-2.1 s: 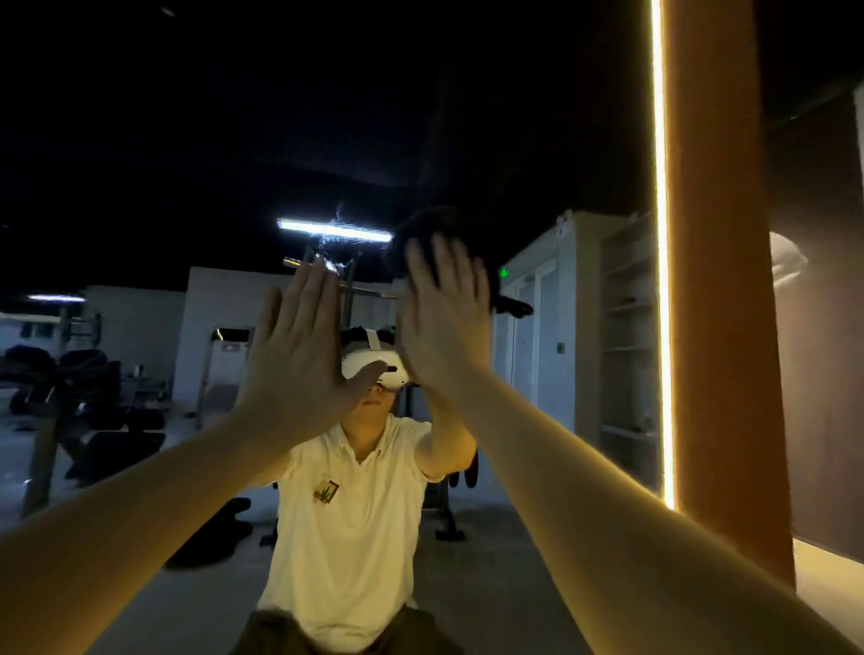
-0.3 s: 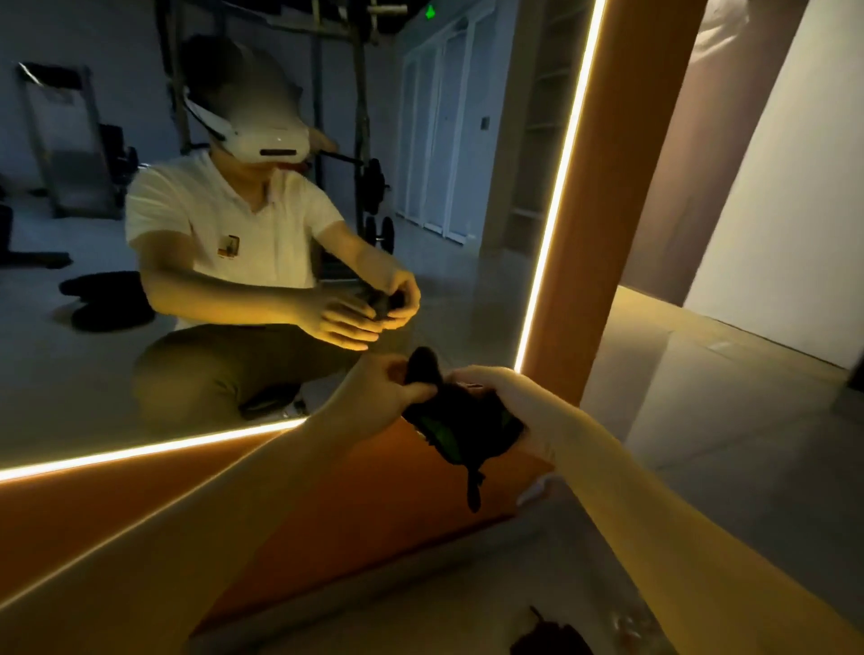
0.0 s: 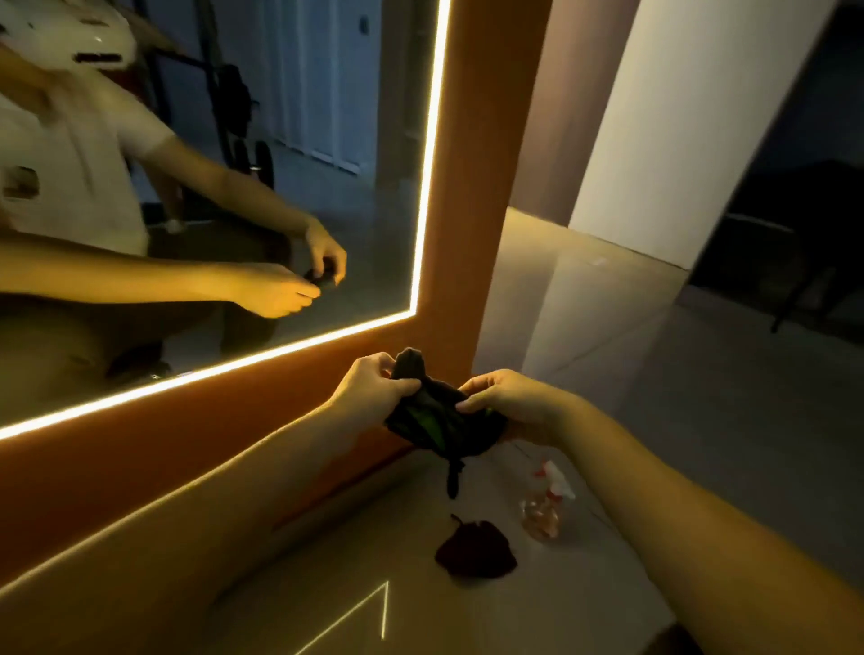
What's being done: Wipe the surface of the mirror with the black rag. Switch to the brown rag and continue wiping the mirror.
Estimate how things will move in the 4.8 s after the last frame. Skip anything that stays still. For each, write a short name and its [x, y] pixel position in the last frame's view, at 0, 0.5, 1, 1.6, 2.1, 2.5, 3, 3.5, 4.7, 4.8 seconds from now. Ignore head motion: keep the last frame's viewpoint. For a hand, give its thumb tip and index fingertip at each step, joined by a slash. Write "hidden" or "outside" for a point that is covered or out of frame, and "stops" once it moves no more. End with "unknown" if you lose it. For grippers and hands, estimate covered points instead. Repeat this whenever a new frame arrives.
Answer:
black rag: [443, 419] [552, 535] [581, 480] [581, 480] [581, 480] [581, 480] hidden hidden hidden hidden
brown rag: [475, 551] [475, 551] [477, 537] [480, 473] [602, 33] outside hidden hidden hidden hidden
left hand: [421, 377]/[409, 365] [514, 551]/[522, 541] [459, 554]/[434, 535] [452, 488]/[457, 477] [570, 52]/[568, 80] outside unknown
right hand: [459, 408]/[453, 406] [595, 567]/[575, 563] [508, 551]/[499, 530] [503, 520]/[501, 506] [578, 154]/[543, 150] outside unknown

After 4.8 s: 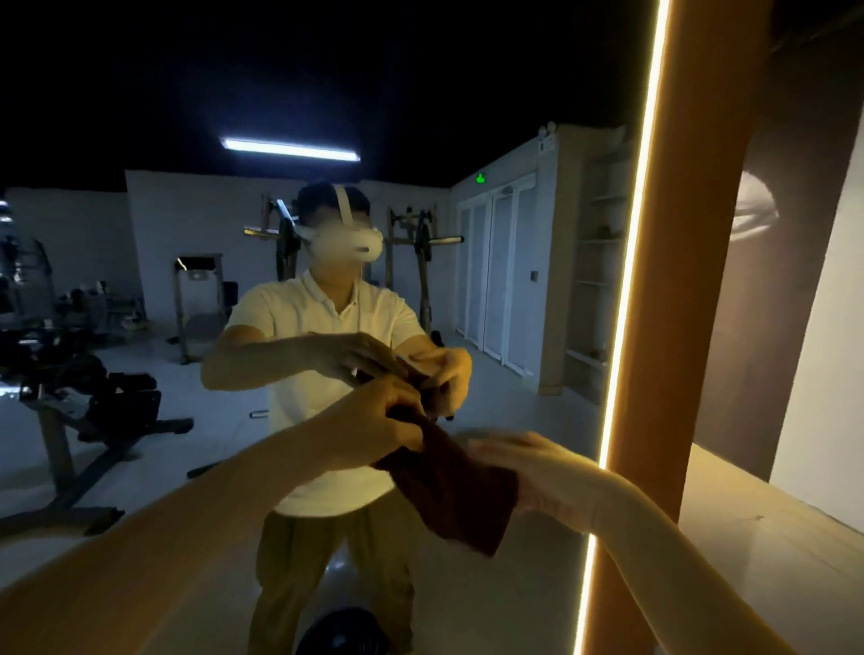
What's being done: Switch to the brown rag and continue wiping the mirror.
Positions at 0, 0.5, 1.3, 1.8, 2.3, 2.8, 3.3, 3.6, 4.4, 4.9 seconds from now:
brown rag: [456, 486] [480, 291] [404, 74] [474, 47] [591, 140] [405, 207] [545, 217] [418, 259] [474, 296] [589, 337]
left hand: [427, 435]/[424, 433] [471, 256]/[468, 243] [313, 159]/[252, 89] [309, 166]/[253, 90] [345, 213]/[302, 144] [336, 218]/[306, 157] [347, 264]/[317, 199] [342, 280]/[323, 220] [364, 315]/[352, 263] [349, 362]/[316, 305]
right hand: [466, 455]/[456, 461] [496, 296]/[482, 281] [365, 121]/[364, 59] [428, 63]/[451, 24] [573, 172]/[590, 140] [374, 257]/[371, 210] [508, 227]/[542, 202] [404, 311]/[394, 272] [424, 328]/[461, 290] [571, 361]/[590, 338]

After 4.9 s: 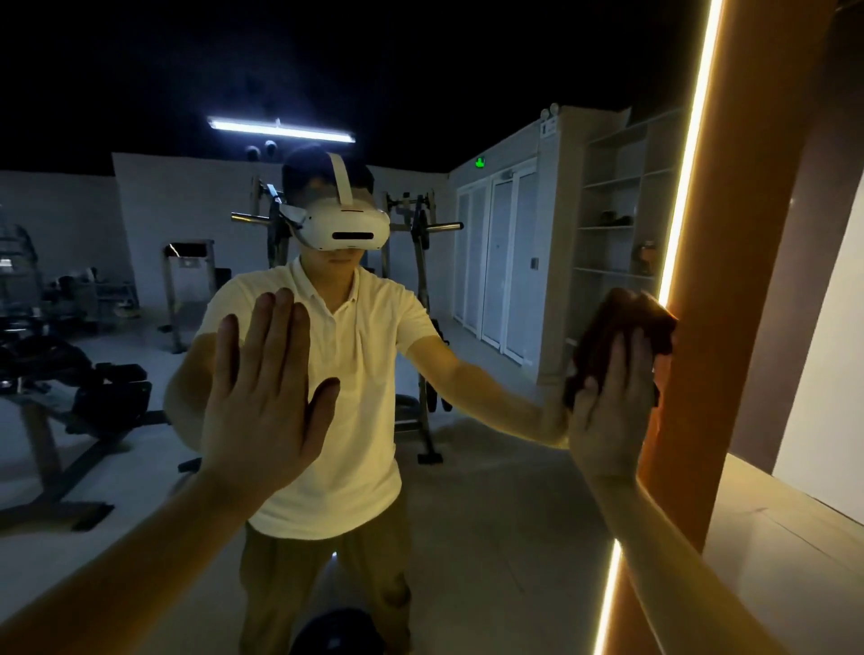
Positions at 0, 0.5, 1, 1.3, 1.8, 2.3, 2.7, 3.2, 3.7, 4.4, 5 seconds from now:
brown rag: [621, 340] [394, 374] [621, 414] [472, 413] [604, 458] [400, 497] [579, 497] [398, 480] [374, 469] [91, 541] [350, 432]
left hand: [331, 374]/[288, 305] [329, 374]/[288, 305] [329, 373]/[289, 305] [327, 371]/[286, 303] [333, 486]/[310, 422] [331, 485]/[306, 423] [331, 484]/[308, 423] [267, 498]/[259, 427] [121, 503]/[43, 443] outside [28, 500]/outside
right hand: [599, 369]/[621, 340] [357, 429]/[363, 375] [596, 427]/[626, 401] [427, 441]/[464, 405] [586, 484]/[603, 462] [383, 544]/[383, 524] [570, 521]/[577, 510] [388, 517]/[387, 482] [319, 516]/[364, 467] [70, 616]/[40, 549] [322, 478]/[351, 430]

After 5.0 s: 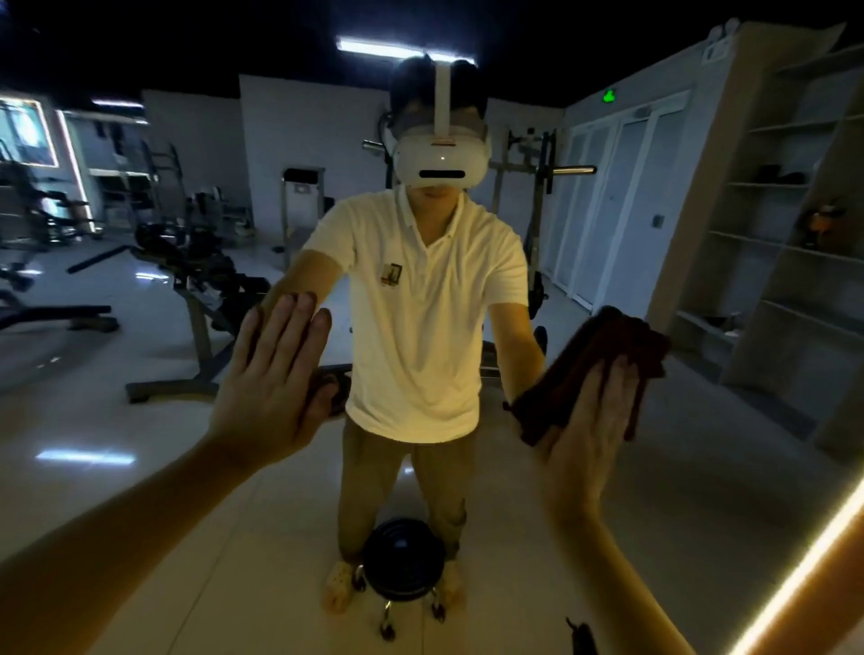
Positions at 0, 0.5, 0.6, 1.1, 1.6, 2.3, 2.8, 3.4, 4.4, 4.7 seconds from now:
brown rag: [594, 367] [493, 371] [586, 339] [506, 268] [379, 233] [492, 81] outside outside outside outside
left hand: [332, 374]/[316, 306] [332, 373]/[320, 308] [327, 374]/[321, 309] [303, 224]/[259, 132] [294, 222]/[263, 131] [290, 175]/[231, 59] [264, 81]/outside [261, 41]/outside [262, 55]/outside [260, 53]/outside
right hand: [554, 405]/[600, 365] [467, 411]/[480, 367] [556, 382]/[604, 327] [474, 317]/[481, 265] [373, 291]/[348, 233] [462, 172]/[462, 98] [414, 102]/[395, 7] outside outside outside

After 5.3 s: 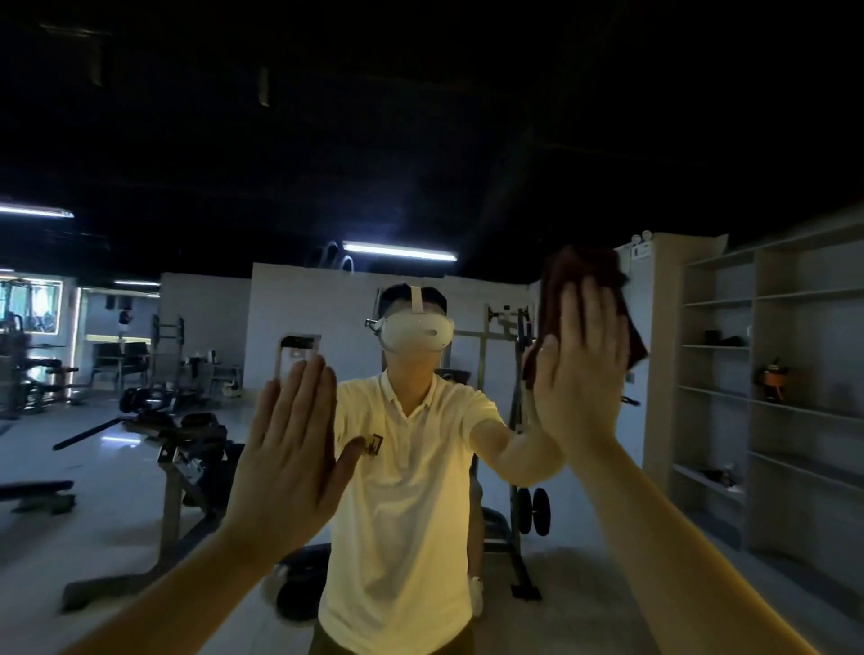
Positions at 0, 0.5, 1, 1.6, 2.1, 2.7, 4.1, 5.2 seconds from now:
brown rag: [583, 304] [430, 422] [398, 467] [560, 544] outside [418, 643] outside [260, 566]
left hand: [358, 440]/[322, 371] [351, 461]/[317, 394] [329, 498]/[305, 432] [308, 588]/[278, 513] [221, 649]/[195, 564] [231, 643]/[201, 562] [165, 650]/[140, 547] outside/[143, 548]
right hand: [553, 334]/[571, 290] [415, 473]/[404, 422] [358, 513]/[370, 451] [527, 578]/[549, 535] outside outside/[401, 638] outside [206, 616]/[239, 555]

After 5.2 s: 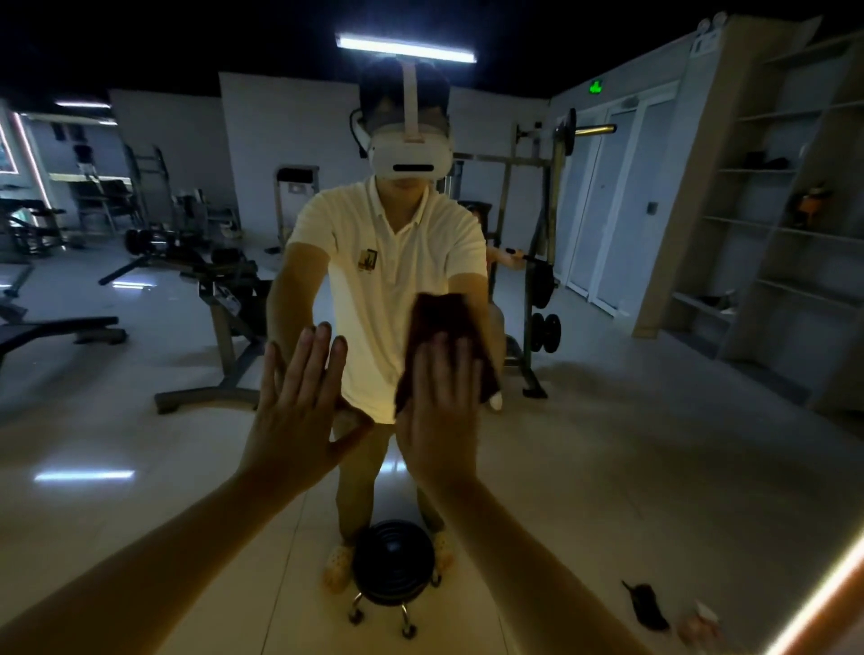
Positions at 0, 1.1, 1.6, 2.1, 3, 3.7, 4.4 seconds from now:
brown rag: [445, 348] [643, 161] [390, 184] [692, 12] outside outside outside
left hand: [374, 414]/[332, 337] [358, 296]/[301, 199] [351, 285]/[302, 201] [344, 159]/[266, 27] [364, 74]/outside [371, 78]/outside [369, 77]/outside
right hand: [409, 385]/[423, 341] [611, 200]/[652, 151] [379, 234]/[367, 175] [620, 41]/outside outside outside outside

